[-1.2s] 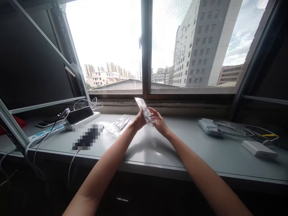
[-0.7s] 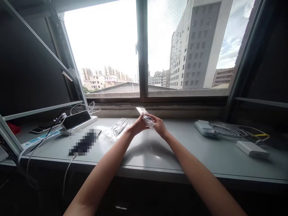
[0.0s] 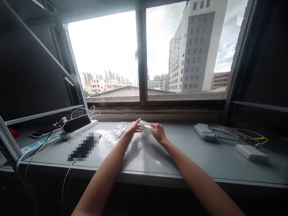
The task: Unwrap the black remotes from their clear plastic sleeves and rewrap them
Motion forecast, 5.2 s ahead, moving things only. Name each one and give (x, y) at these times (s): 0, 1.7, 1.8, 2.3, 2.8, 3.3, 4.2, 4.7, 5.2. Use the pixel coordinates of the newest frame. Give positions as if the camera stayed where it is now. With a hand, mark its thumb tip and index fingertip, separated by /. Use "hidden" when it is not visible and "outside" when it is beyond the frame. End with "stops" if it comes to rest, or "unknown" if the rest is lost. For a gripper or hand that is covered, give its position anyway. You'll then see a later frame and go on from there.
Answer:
black remote: (145, 125) hidden (134, 140) (135, 146) (135, 146) (136, 141) (138, 139) (140, 144) (144, 135)
clear plastic sleeve: (144, 125) hidden (134, 142) (134, 147) (134, 147) (135, 142) (138, 141) (140, 145) (143, 133)
right hand: (149, 127)/(145, 123) (138, 135)/(131, 134) (145, 129)/(138, 127) (153, 132)/(149, 134) (154, 133)/(149, 134) (155, 134)/(149, 136) (152, 134)/(149, 137) (153, 134)/(149, 135) (153, 125)/(149, 125)

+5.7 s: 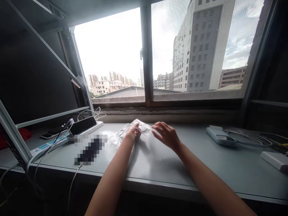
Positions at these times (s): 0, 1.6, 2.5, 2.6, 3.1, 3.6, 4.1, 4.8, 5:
black remote: (143, 127) (141, 127) (144, 129) (143, 128) (142, 121) (137, 127) (149, 127) (165, 124) (167, 124)
clear plastic sleeve: (142, 127) (141, 127) (144, 128) (142, 127) (141, 120) (133, 123) (136, 124) (141, 125) (149, 129)
right hand: (154, 130)/(153, 131) (153, 132)/(151, 135) (153, 134)/(154, 138) (151, 134)/(152, 136) (153, 130)/(151, 128) (150, 135)/(145, 134) (161, 125)/(157, 121) (167, 125)/(163, 123) (169, 125)/(167, 122)

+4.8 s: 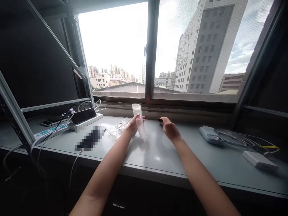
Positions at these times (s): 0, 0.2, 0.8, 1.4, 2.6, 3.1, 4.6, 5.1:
black remote: (162, 121) (163, 121) (163, 127) (163, 130) stops
clear plastic sleeve: (139, 121) (146, 125) (145, 125) (141, 123) (174, 125) (176, 123) (173, 123) (174, 124)
left hand: (139, 115)/(143, 116) (148, 120)/(151, 121) (146, 119)/(149, 119) (142, 117)/(145, 117) (162, 141)/(163, 140) (159, 136)/(157, 135) (156, 134)/(154, 136) (158, 131)/(154, 135)
right hand: (164, 122)/(160, 120) (166, 122)/(163, 120) (169, 131)/(165, 131) (165, 136)/(165, 135) (185, 116)/(177, 118) (190, 117)/(183, 117) stops

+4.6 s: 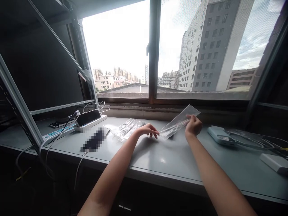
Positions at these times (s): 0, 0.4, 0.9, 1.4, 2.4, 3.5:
clear plastic sleeve: (179, 122) (179, 123) (180, 122) (180, 129) (176, 131) (170, 128)
right hand: (194, 116)/(187, 115) (196, 116)/(188, 116) (196, 114)/(192, 116) (206, 118)/(198, 116) (199, 114)/(191, 117) (187, 112)/(186, 115)

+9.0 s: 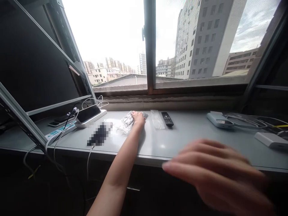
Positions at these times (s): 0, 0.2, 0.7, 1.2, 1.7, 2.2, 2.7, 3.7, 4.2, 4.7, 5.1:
black remote in clear sleeve: (141, 118) (141, 118) (142, 119) (142, 114) (142, 111) (141, 109) (143, 109) (150, 108) stops
left hand: (145, 119)/(142, 118) (145, 121)/(143, 118) (145, 121)/(144, 119) (144, 116)/(142, 114) (140, 103)/(140, 106) (136, 106)/(136, 106) (137, 106)/(137, 106) (146, 107)/(147, 104) (147, 107)/(147, 105) (146, 105)/(144, 102) (149, 105)/(148, 103)

